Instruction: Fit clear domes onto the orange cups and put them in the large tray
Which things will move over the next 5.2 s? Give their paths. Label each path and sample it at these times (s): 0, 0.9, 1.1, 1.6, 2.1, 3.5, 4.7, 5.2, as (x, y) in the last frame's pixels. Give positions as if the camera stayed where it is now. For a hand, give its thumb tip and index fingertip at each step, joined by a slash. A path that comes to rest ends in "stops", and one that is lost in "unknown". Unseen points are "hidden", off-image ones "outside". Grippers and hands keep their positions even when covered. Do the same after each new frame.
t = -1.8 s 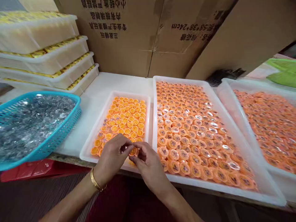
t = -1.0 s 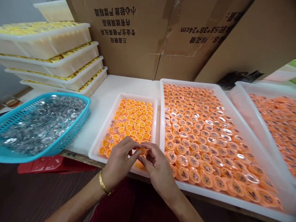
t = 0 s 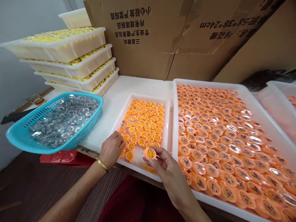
orange plastic cup: (150, 154) (157, 150) (158, 149) (159, 148) (155, 150) (155, 149) (177, 157) (212, 157)
clear printed dome: hidden (150, 149) (147, 145) (149, 145) (154, 148) (155, 147) (178, 155) (212, 155)
left hand: (123, 141)/(123, 145) (150, 148)/(149, 145) (146, 145)/(146, 143) (145, 144)/(150, 144) (154, 147)/(159, 145) (154, 145)/(157, 145) (170, 157)/(163, 148) (147, 143)/(147, 140)
right hand: (151, 156)/(149, 150) (156, 150)/(154, 145) (154, 153)/(155, 144) (157, 151)/(156, 141) (157, 153)/(152, 143) (153, 150)/(152, 144) (187, 153)/(183, 142) (215, 154)/(208, 150)

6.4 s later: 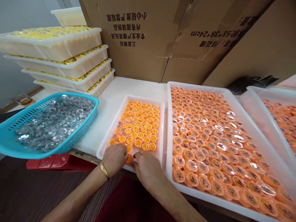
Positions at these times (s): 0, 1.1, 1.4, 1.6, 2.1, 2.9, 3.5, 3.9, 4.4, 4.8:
orange plastic cup: (129, 158) (140, 156) (141, 153) (144, 152) (148, 151) (148, 153) (149, 151) (151, 149) (155, 149) (146, 148)
clear printed dome: hidden (124, 134) (128, 135) (134, 140) (144, 149) (148, 151) (150, 149) (152, 148) (157, 148) (147, 146)
left hand: (125, 152)/(125, 156) (125, 135)/(126, 136) (129, 134)/(128, 133) (133, 137)/(133, 136) (144, 147)/(145, 148) (149, 152)/(150, 150) (151, 150)/(149, 149) (155, 151)/(151, 145) (155, 153)/(152, 140) (148, 150)/(146, 141)
right hand: (134, 161)/(134, 161) (141, 160)/(137, 150) (141, 158)/(138, 147) (143, 156)/(140, 145) (147, 154)/(145, 146) (145, 157)/(141, 148) (150, 154)/(148, 141) (153, 147)/(152, 137) (163, 147)/(157, 139) (148, 150)/(148, 140)

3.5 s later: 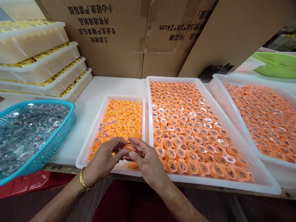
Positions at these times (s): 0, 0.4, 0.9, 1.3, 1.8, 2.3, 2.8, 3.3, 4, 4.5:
orange plastic cup: (129, 149) (130, 147) (134, 145) (127, 147) (128, 148) (175, 129) hidden hidden hidden hidden
orange plastic cup: (112, 152) (112, 152) (112, 152) (112, 152) (112, 152) (112, 152) (112, 152) (112, 152) (116, 153) (119, 153)
clear printed dome: (129, 147) (130, 146) (135, 144) (127, 145) (128, 147) (175, 127) hidden hidden hidden hidden
left hand: (130, 148)/(129, 147) (132, 148)/(131, 142) (132, 150)/(131, 138) (127, 148)/(126, 139) (127, 153)/(123, 142) (123, 148)/(123, 144) (99, 136)/(102, 134) (110, 149)/(111, 152) (119, 159)/(124, 151) (96, 139)/(96, 144)
right hand: (128, 152)/(127, 139) (131, 144)/(131, 134) (139, 143)/(135, 136) (127, 149)/(127, 138) (129, 154)/(127, 146) (176, 127)/(171, 123) (169, 130)/(166, 126) (121, 160)/(113, 151) (115, 151)/(112, 151) (119, 149)/(119, 143)

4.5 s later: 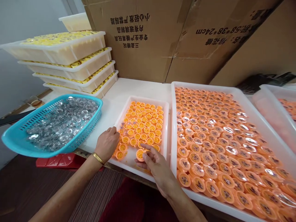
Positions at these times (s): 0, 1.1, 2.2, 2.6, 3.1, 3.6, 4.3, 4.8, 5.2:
orange plastic cup: (141, 155) (144, 154) (149, 153) (144, 152) (225, 152) (222, 164) hidden hidden hidden
clear printed dome: hidden (138, 151) (149, 151) (144, 151) (225, 150) (222, 163) hidden hidden hidden
left hand: (119, 136)/(118, 140) (136, 149)/(139, 147) (149, 156)/(148, 157) (143, 158)/(140, 153) (135, 148)/(136, 147) (140, 150)/(139, 149) (126, 132)/(123, 134) (119, 133)/(119, 136) (123, 139)/(119, 140)
right hand: (142, 151)/(141, 145) (143, 159)/(143, 147) (150, 152)/(149, 147) (146, 156)/(143, 143) (227, 150)/(217, 145) (222, 161)/(214, 157) (145, 159)/(140, 152) (134, 144)/(133, 141) (133, 149)/(131, 148)

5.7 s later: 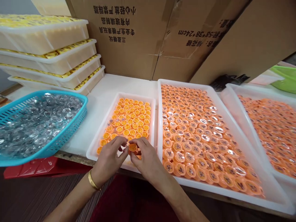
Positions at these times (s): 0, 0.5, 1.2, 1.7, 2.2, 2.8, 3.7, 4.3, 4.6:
orange plastic cup: (133, 147) (136, 149) (136, 145) (140, 143) (140, 144) (141, 143) (141, 143) (136, 142) (137, 145)
clear printed dome: (128, 143) (133, 145) (124, 141) (135, 141) (138, 143) (139, 142) (140, 141) (134, 141) (135, 144)
left hand: (126, 146)/(128, 146) (132, 147)/(134, 137) (123, 139)/(123, 134) (136, 140)/(132, 137) (140, 140)/(135, 140) (141, 140)/(137, 139) (140, 143)/(138, 144) (132, 137)/(131, 145) (136, 149)/(134, 149)
right hand: (134, 151)/(129, 143) (135, 153)/(131, 145) (132, 148)/(133, 140) (137, 147)/(137, 138) (139, 147)/(138, 142) (138, 146)/(137, 141) (141, 142)/(139, 136) (143, 141)/(138, 135) (136, 148)/(134, 141)

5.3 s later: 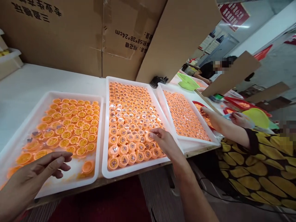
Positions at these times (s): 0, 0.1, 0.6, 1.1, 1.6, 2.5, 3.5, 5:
orange plastic cup: hidden hidden hidden (76, 152) (71, 155) (63, 162) (66, 157) (69, 154)
clear printed dome: hidden hidden hidden hidden hidden hidden (50, 156) (59, 155)
left hand: (65, 154)/(70, 154) (67, 154)/(72, 155) (67, 153)/(72, 154) (47, 160)/(51, 165) (17, 156)/(26, 158) (38, 143)/(38, 149) (44, 154)/(47, 157) (57, 151)/(56, 155)
right hand: (150, 133)/(150, 132) (151, 137)/(149, 137) (149, 140)/(148, 140) (85, 167)/(80, 167) (71, 155)/(69, 151) (66, 166)/(62, 157) (60, 162)/(65, 150) (66, 160)/(69, 147)

